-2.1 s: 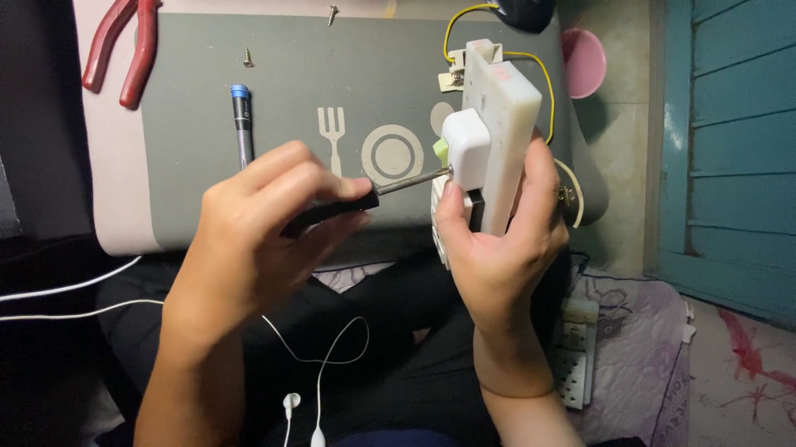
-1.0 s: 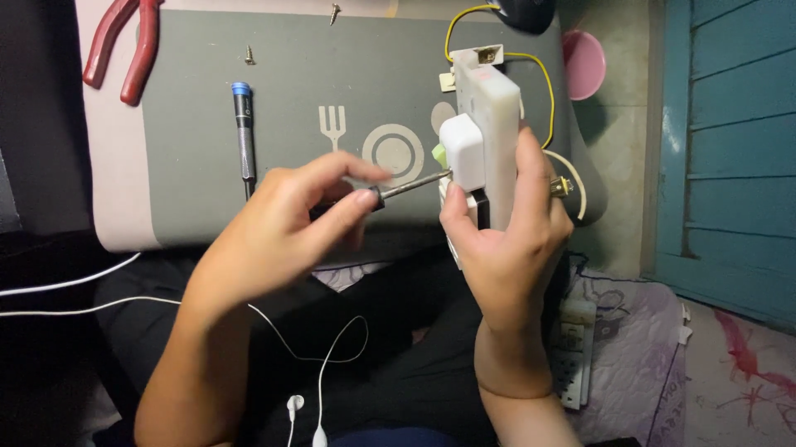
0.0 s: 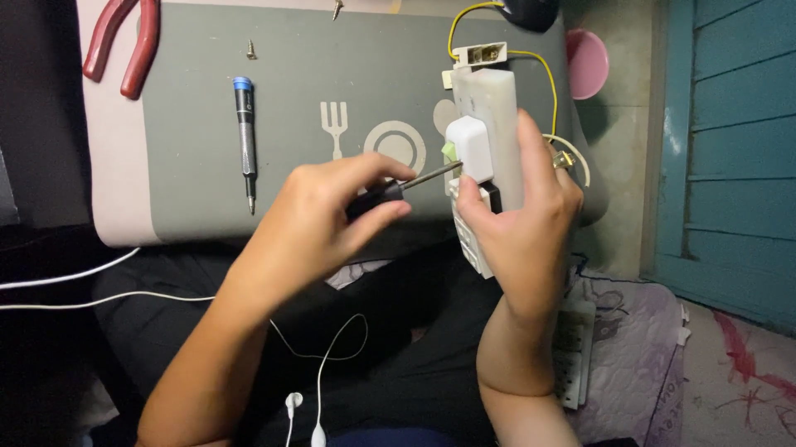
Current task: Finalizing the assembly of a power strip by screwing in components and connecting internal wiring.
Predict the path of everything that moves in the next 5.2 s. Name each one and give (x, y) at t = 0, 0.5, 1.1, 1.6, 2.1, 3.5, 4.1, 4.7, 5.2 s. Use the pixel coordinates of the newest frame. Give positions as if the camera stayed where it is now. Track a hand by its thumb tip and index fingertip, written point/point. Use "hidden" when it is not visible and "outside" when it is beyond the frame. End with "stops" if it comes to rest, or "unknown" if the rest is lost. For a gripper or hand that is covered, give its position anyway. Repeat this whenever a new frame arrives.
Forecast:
white power strip board with switch and sockets: (488, 176) (477, 181) (534, 170) (562, 150) (541, 156) (386, 241) (387, 248) (430, 241) (406, 225)
black-handled screwdriver: (388, 192) (380, 191) (278, 165) (193, 144) (200, 121) stops
white fuse holder with yellow wires: (481, 55) (481, 55) (481, 55) (481, 55) (478, 38) (230, 211) (242, 211) (204, 216) (216, 220)
left hand: (396, 208)/(410, 182) (394, 204)/(399, 179) (278, 142)/(289, 90) (295, 97)/(307, 63) (458, 58)/(454, 39) (325, 208)/(275, 174) (334, 207)/(289, 179) (296, 212)/(265, 190) (285, 227)/(279, 193)
right hand: (470, 181)/(519, 114) (464, 185)/(503, 116) (536, 176)/(586, 95) (618, 132)/(589, 114) (571, 155)/(584, 105) (386, 218)/(370, 160) (389, 224)/(369, 165) (451, 199)/(404, 161) (408, 210)/(407, 159)

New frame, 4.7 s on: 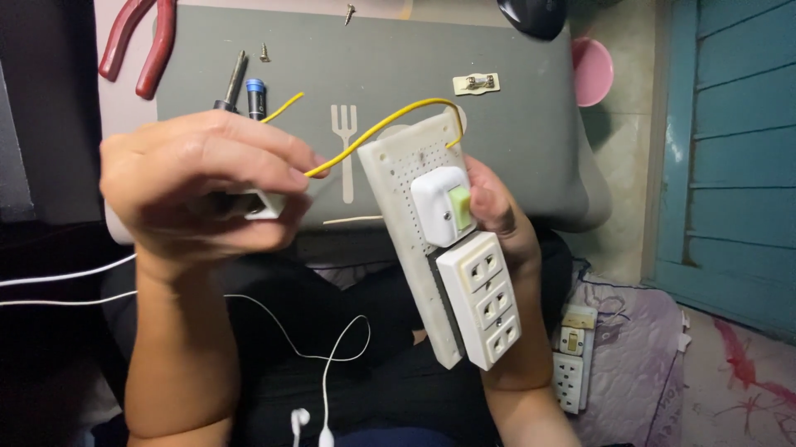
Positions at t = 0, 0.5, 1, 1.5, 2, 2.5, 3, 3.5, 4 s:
white power strip board with switch and sockets: (445, 238) (421, 222) (419, 229) (413, 232) (405, 238) (423, 238) stops
white fuse holder with yellow wires: (243, 205) (251, 209) (246, 182) (272, 235) (391, 184) (421, 184) (439, 175) (461, 173) (467, 182)
left hand: (321, 205)/(295, 181) (308, 220)/(306, 185) (298, 199)/(284, 167) (310, 255)/(306, 228) (412, 195)/(401, 162) (376, 211)/(371, 158) (342, 176)/(346, 160) (345, 158)/(347, 141) (377, 164)/(381, 152)
right hand: (469, 197)/(420, 158) (425, 207)/(423, 157) (419, 221)/(421, 161) (396, 235)/(406, 181) (433, 204)/(397, 173) (464, 178)/(438, 149) (487, 158)/(438, 150) (493, 158)/(460, 163) (490, 188)/(471, 156)

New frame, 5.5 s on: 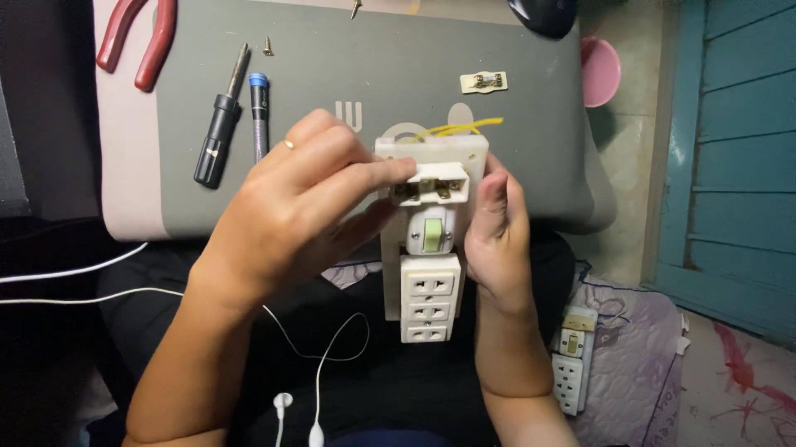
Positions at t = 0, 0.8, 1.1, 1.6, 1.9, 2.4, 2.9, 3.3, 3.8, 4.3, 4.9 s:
white power strip board with switch and sockets: (429, 243) (430, 240) (443, 220) (425, 227) (422, 226) (423, 226) (425, 226) (425, 225) (424, 225) (423, 225) (411, 234)
precision screwdriver with blue cap: (260, 129) (260, 129) (260, 129) (260, 129) (260, 129) (260, 129) (260, 129) (242, 136) (232, 31) (231, 36) (213, 137)
white fuse holder with yellow wires: (433, 184) (431, 179) (451, 155) (427, 163) (423, 163) (424, 158) (429, 160) (430, 157) (425, 158) (425, 158) (408, 165)
small metal screw: (267, 47) (267, 47) (267, 47) (267, 47) (267, 47) (267, 47) (267, 47) (267, 47) (267, 47) (320, 66) (381, 139)
left hand: (393, 193)/(411, 160) (393, 180)/(387, 165) (236, 99)/(245, 68) (268, 48)/(272, 33) (286, 50)/(283, 52) (314, 80)/(308, 76) (230, 108)/(197, 99) (261, 130)/(232, 123) (279, 22)/(254, 14) (283, 34)/(261, 14) (317, 124)/(252, 70)
right hand: (499, 183)/(460, 144) (452, 192)/(436, 163) (472, 166)/(452, 148) (447, 174)/(432, 146) (443, 173)/(427, 151) (445, 171)/(429, 147) (449, 172)/(435, 143) (449, 170)/(434, 141) (445, 171)/(431, 147) (446, 170)/(431, 153) (430, 173)/(407, 156)

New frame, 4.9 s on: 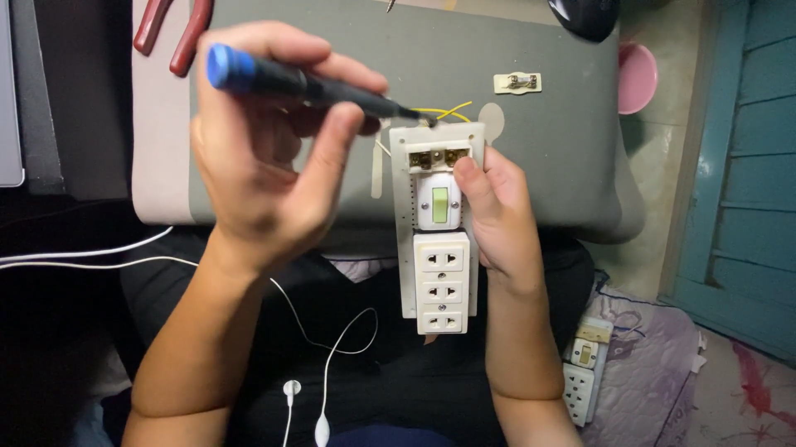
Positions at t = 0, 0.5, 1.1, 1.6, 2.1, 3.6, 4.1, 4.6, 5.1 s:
precision screwdriver with blue cap: (317, 91) (356, 127) (361, 131) (366, 139) (376, 152) (408, 177) (413, 174) (413, 173) (393, 189)
small metal screw: (430, 122) (449, 160) (445, 164) (448, 160) (453, 162) hidden hidden hidden hidden
left hand: (362, 106)/(311, 46) (391, 149)/(362, 88) (390, 155)/(366, 93) (395, 154)/(373, 97) (401, 158)/(382, 109) (401, 216)/(421, 180) (414, 213)/(425, 171) (407, 209)/(422, 163) (405, 220)/(441, 167)
right hand: (461, 165)/(437, 149) (467, 168)/(439, 149) (476, 167)/(446, 155) (474, 169)/(448, 152) (475, 171)/(449, 154) (450, 179)/(452, 153) (448, 180)/(449, 153) (445, 180)/(447, 152) (454, 178)/(457, 138)

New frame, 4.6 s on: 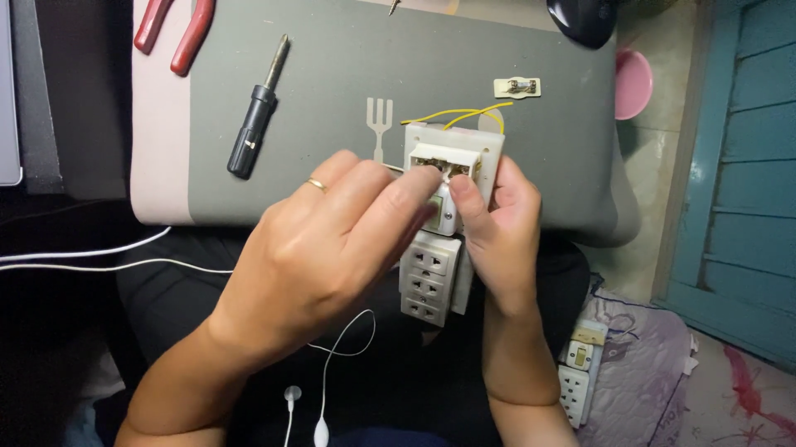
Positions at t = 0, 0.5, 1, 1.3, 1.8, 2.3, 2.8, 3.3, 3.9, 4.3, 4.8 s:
white power strip board with switch and sockets: (440, 227) (448, 224) (463, 220) (466, 217) (551, 202) (498, 236) (437, 279) (416, 317) (416, 331) (419, 346) (431, 351)
precision screwdriver with blue cap: (438, 174) (416, 190) (266, 54) (250, 40) (259, 66) stops
white fuse holder with yellow wires: (445, 163) (453, 159) (476, 150) (481, 151) (601, 133) (529, 169) (456, 212) (442, 241) (434, 255) (436, 278) (437, 321)
small cream fuse cover: (517, 88) (517, 88) (517, 88) (517, 88) (517, 88) (522, 67) (436, 236) (459, 301) (445, 305) (435, 304) (422, 336)
left hand: (422, 210)/(441, 165) (419, 221)/(459, 170) (254, 67)/(271, 40) (233, 55)/(236, 31) (454, 86)/(480, 57) (499, 86)/(506, 64) (417, 243)/(460, 219) (451, 309)/(447, 306) (426, 319)/(427, 315) (420, 334)/(421, 330) (418, 372)/(428, 291)
right hand: (455, 183)/(456, 155) (463, 181)/(466, 142) (502, 165)/(478, 146) (507, 170)/(488, 134) (629, 163)/(599, 143) (558, 195)/(529, 196) (480, 226)/(460, 198) (472, 257)/(436, 230) (462, 258)/(431, 236) (429, 307)/(427, 253) (414, 354)/(450, 287)

